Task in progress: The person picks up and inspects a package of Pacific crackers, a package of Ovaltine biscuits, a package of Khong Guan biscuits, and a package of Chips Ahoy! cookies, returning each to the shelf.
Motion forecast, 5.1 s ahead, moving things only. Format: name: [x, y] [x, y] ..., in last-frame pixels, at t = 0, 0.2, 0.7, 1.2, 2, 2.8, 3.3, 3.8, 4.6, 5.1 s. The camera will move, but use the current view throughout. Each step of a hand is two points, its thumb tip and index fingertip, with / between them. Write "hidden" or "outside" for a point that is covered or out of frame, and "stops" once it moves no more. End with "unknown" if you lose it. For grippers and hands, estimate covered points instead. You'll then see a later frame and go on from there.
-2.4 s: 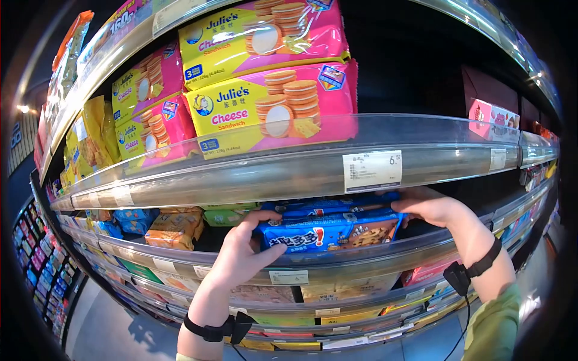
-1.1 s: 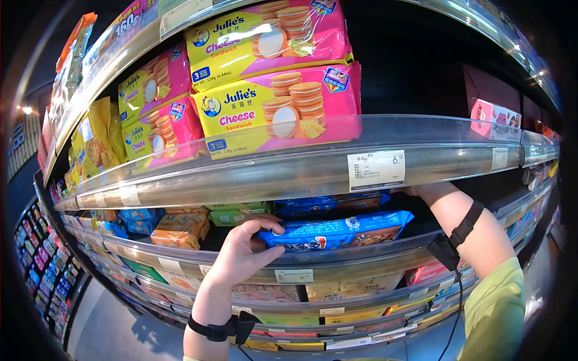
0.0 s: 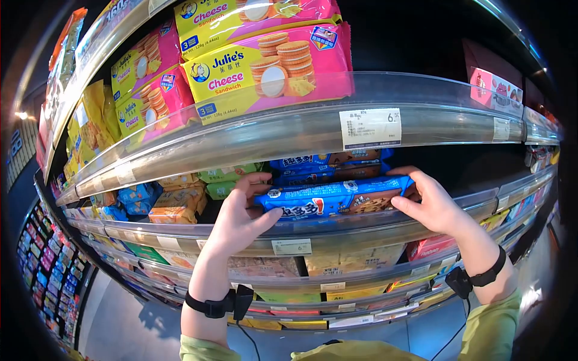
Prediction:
left hand: [281, 212]/[269, 178] [275, 202]/[263, 177] [275, 211]/[267, 189] [281, 218]/[265, 186] [396, 286]/[393, 283] unknown
right hand: [394, 201]/[392, 173] [391, 188]/[392, 173] [394, 195]/[395, 183] [397, 201]/[401, 175] [505, 309]/[503, 307] unknown

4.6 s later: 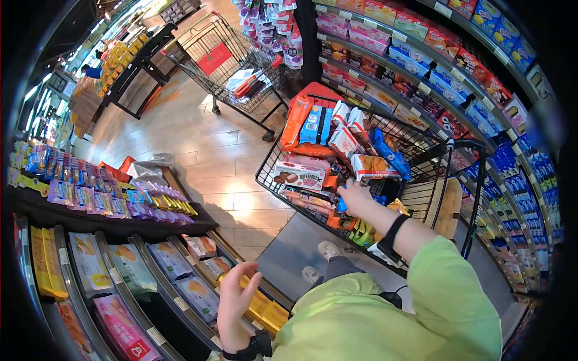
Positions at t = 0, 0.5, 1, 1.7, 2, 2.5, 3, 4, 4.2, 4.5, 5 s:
blue Chips Ahoy! cookie pack: [359, 204] [276, 255] [250, 321] [250, 330] [254, 335] [282, 356] outside outside outside hidden hidden
left hand: [261, 276]/[255, 265] [253, 291]/[220, 253] [231, 336]/[214, 334] [220, 351]/[180, 318] [214, 349]/[186, 321] outside outside unknown
right hand: [351, 210]/[345, 191] [331, 219]/[321, 205] [296, 312]/[283, 270] [318, 336]/[319, 337] [320, 345]/[322, 345] outside/[349, 336] outside/[383, 351] outside outside unknown

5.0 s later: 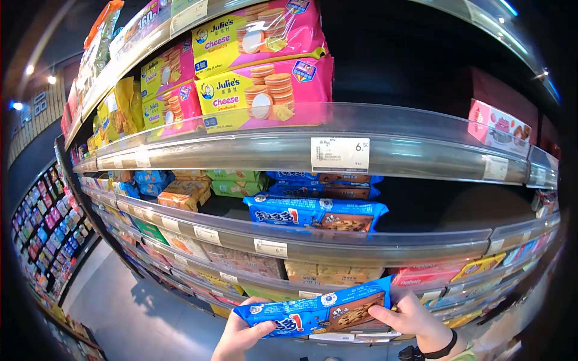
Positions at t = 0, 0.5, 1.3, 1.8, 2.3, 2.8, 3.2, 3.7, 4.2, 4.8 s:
blue Chips Ahoy! cookie pack: [315, 215] [315, 215] [317, 197] [318, 193] [318, 193] [318, 193] [318, 193] [318, 193] hidden hidden
blue Chips Ahoy! cookie pack: [314, 312] [301, 290] [287, 237] [318, 213] [322, 214] [314, 212] [321, 210] [321, 210] [321, 210] hidden
left hand: [274, 324]/[271, 304] [257, 292]/[250, 264] [247, 244]/[241, 213] [275, 209]/[261, 178] [292, 208]/[282, 165] [265, 220]/[256, 176] [245, 229]/[235, 205] [268, 273]/[270, 272] unknown
right hand: [368, 312]/[364, 296] [399, 258]/[394, 216] [359, 198]/[366, 170] [387, 198]/[390, 191] [386, 167]/[382, 170] [360, 215]/[368, 181] [378, 226]/[387, 194] [411, 346]/[414, 339] unknown

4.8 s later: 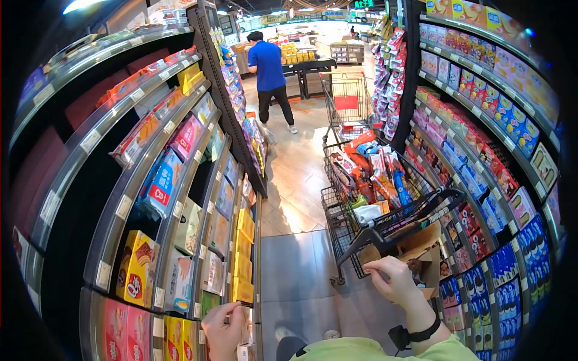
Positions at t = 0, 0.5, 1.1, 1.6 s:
left hand: [235, 307]/[233, 304] [257, 194]/[256, 190] [275, 155]/[276, 155] [313, 136]/[314, 136]
right hand: [371, 272]/[368, 267] [340, 199]/[340, 195] [337, 147]/[342, 144] [388, 141]/[395, 141]

